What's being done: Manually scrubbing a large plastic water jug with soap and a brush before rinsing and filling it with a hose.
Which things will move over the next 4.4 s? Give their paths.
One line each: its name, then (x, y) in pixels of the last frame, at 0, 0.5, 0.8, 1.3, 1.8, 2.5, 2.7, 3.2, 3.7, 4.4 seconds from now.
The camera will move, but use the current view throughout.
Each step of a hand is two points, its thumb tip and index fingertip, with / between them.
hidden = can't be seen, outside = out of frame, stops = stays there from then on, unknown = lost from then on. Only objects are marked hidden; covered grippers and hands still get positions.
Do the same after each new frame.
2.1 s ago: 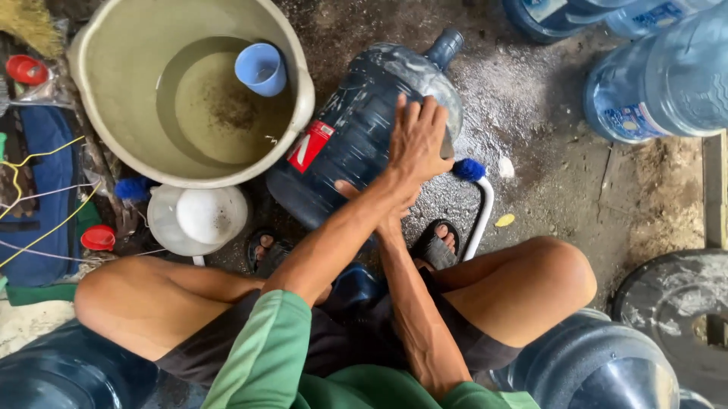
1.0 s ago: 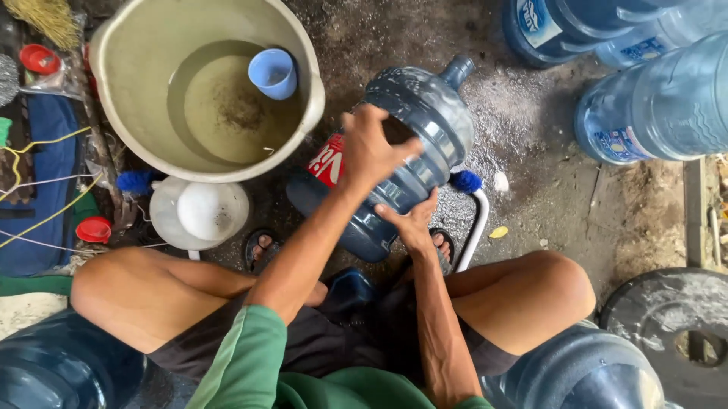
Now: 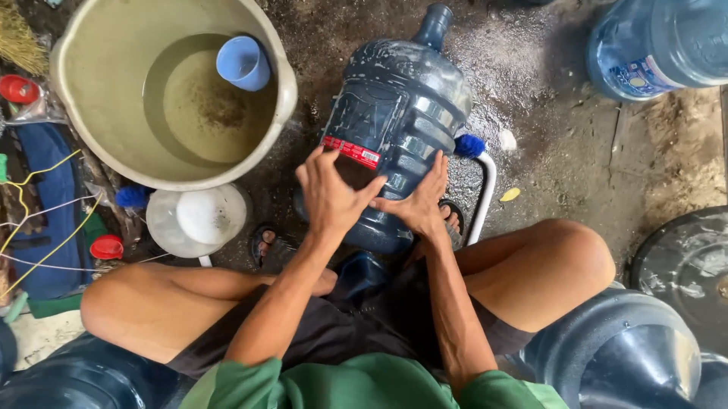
large blue water jug with red label: (389, 136) (385, 136) (387, 138) (386, 131) (372, 133) (372, 133) (390, 136) (406, 126) (387, 102) (403, 117)
dark scouring pad: (354, 173) (357, 189) (370, 87) (349, 87) (272, 190) (222, 205) (220, 209) (212, 212) (212, 212) hidden
left hand: (382, 180)/(339, 153) (386, 197)/(341, 169) (405, 93)/(357, 73) (380, 89)/(340, 80) (300, 192)/(263, 167) (232, 197)/(215, 198) (230, 205)/(205, 206) (329, 162)/(331, 160) (361, 136)/(314, 127) (255, 178)/(258, 173)
right hand: (370, 203)/(439, 153) (375, 204)/(437, 151) (373, 201)/(439, 149) (382, 198)/(440, 142) (381, 201)/(429, 125) (383, 178)/(430, 128) (418, 173)/(455, 135) (460, 137)/(463, 137) (447, 136)/(442, 135) (406, 125)/(460, 109)

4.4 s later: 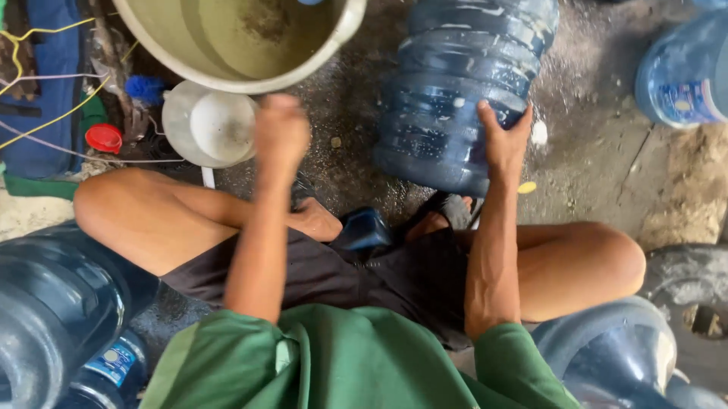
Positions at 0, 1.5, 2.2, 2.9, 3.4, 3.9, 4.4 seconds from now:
large blue water jug with red label: (466, 89) (476, 96) (458, 85) (446, 80) (450, 72) (454, 74) (451, 66)
small black scrub brush with white bristles: hidden (376, 146) (395, 142) (413, 142) (401, 147) (358, 128) (406, 150)
left hand: (294, 110)/(296, 106) (368, 165)/(374, 138) (418, 148)/(386, 129) (436, 156)/(421, 121) (422, 159)/(414, 131) (375, 141)/(345, 118) (419, 167)/(405, 139)
right hand: (471, 97)/(525, 97) (537, 123)/(506, 126) (504, 126)/(498, 126) (442, 122)/(477, 97) (446, 119)/(478, 96) (441, 118)/(465, 91) (441, 117)/(466, 91)

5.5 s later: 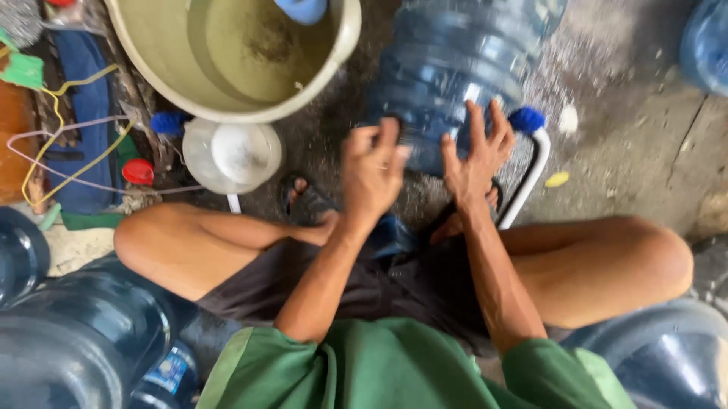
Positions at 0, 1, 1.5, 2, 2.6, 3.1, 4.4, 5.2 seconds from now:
large blue water jug with red label: (461, 77) (449, 67) (444, 65) (449, 71) (470, 74) (504, 99) (525, 38) (513, 20)
small black scrub brush with white bristles: (387, 136) (365, 129) (357, 147) (383, 165) (356, 128) (343, 61) (622, 120) (570, 187)
left hand: (409, 152)/(397, 123) (371, 139)/(357, 116) (363, 153)/(339, 138) (394, 169)/(362, 149) (363, 116)/(365, 94) (375, 38)/(371, 30) (598, 129)/(673, 73) (556, 184)/(619, 148)
right hand: (441, 135)/(467, 103) (443, 127)/(465, 92) (437, 125)/(453, 88) (437, 132)/(460, 97) (554, 140)/(526, 127) (684, 79)/(601, 80) (722, 32)/outside outside

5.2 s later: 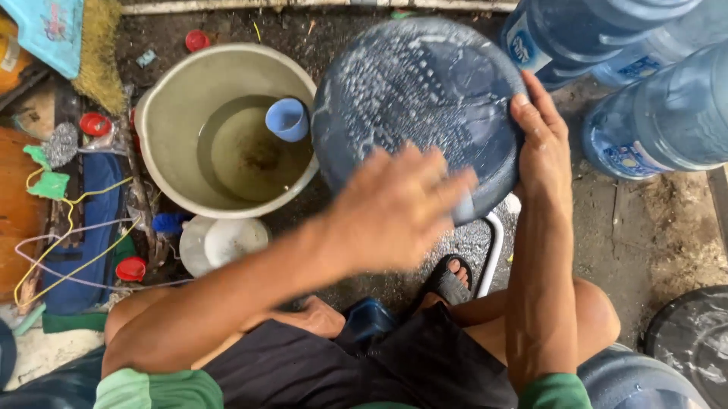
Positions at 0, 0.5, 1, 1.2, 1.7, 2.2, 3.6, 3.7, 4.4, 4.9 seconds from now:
large blue water jug with red label: (419, 123) (421, 128) (425, 118) (425, 117) (432, 119) (433, 119) (445, 105) (448, 112) (447, 115) (437, 118)
small black scrub brush with white bristles: (457, 202) (349, 83) (328, 90) (404, 188) (353, 127) (318, 115) (441, 135) (378, 46) hidden hidden
left hand: (450, 202)/(474, 172) (338, 91)/(347, 55) (335, 107)/(328, 67) (419, 200)/(405, 170) (372, 148)/(353, 111) (327, 128)/(301, 94) (434, 147)/(439, 145) (372, 57)/(375, 24) (411, 109)/(428, 86) (429, 127)/(428, 119)
right hand: (518, 103)/(524, 72) (518, 101)/(521, 72) (526, 95)/(532, 69) (521, 98)/(527, 65) (525, 101)/(544, 73) (525, 108)/(547, 82) (533, 118)/(555, 93) (535, 119)/(558, 96) (526, 137)/(551, 115) (519, 141)/(545, 119)

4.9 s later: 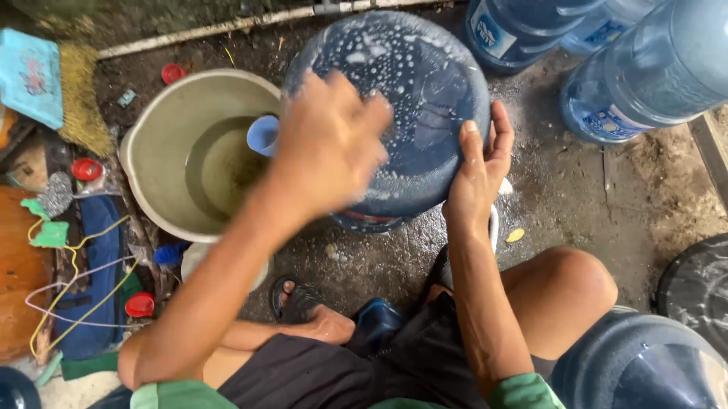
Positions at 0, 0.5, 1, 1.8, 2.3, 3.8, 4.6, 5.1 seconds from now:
large blue water jug with red label: (389, 119) (377, 128) (375, 134) (372, 145) (372, 142) (372, 126) (376, 123) (380, 121)
small black scrub brush with white bristles: hidden (456, 180) (426, 48) hidden hidden hidden (332, 180) (366, 224)
left hand: (374, 131)/(370, 124) (442, 190)/(468, 167) (416, 53)/(426, 36) (432, 80)/(441, 50) (484, 147)/(482, 111) (381, 179)/(374, 159) (353, 200)/(335, 170) (390, 241)/(367, 220)
right hand: (470, 129)/(494, 104) (485, 128)/(483, 98) (480, 129)/(481, 101) (442, 157)/(474, 107) (455, 161)/(472, 132) (458, 136)/(482, 94) (458, 137)/(487, 106) (462, 139)/(492, 109)

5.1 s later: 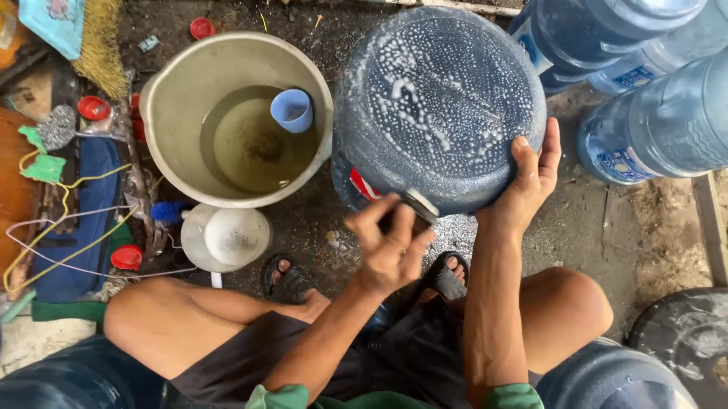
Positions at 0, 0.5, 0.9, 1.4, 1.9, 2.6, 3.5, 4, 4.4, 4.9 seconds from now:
large blue water jug with red label: (438, 114) (435, 114) (451, 121) (429, 145) (434, 147) (431, 140) (430, 147) (421, 150) (424, 150) (427, 146)
small black scrub brush with white bristles: (414, 209) (403, 200) (363, 106) (309, 87) (359, 134) (403, 156) (378, 82) (385, 125) (390, 159) (397, 201)
left hand: (434, 229)/(418, 205) (422, 216)/(406, 191) (370, 125)/(363, 80) (322, 103)/(300, 63) (369, 158)/(351, 117) (405, 167)/(419, 177) (383, 87)/(384, 59) (426, 161)/(418, 153) (428, 180)/(420, 140) (414, 223)/(398, 190)
right hand: (519, 145)/(551, 122) (521, 144)/(556, 126) (547, 133)/(559, 105) (518, 185)/(533, 161) (528, 148)/(533, 121) (518, 150)/(537, 125) (509, 176)/(533, 151) (503, 177)/(528, 153) (507, 182)/(535, 156) (505, 177)/(540, 154)

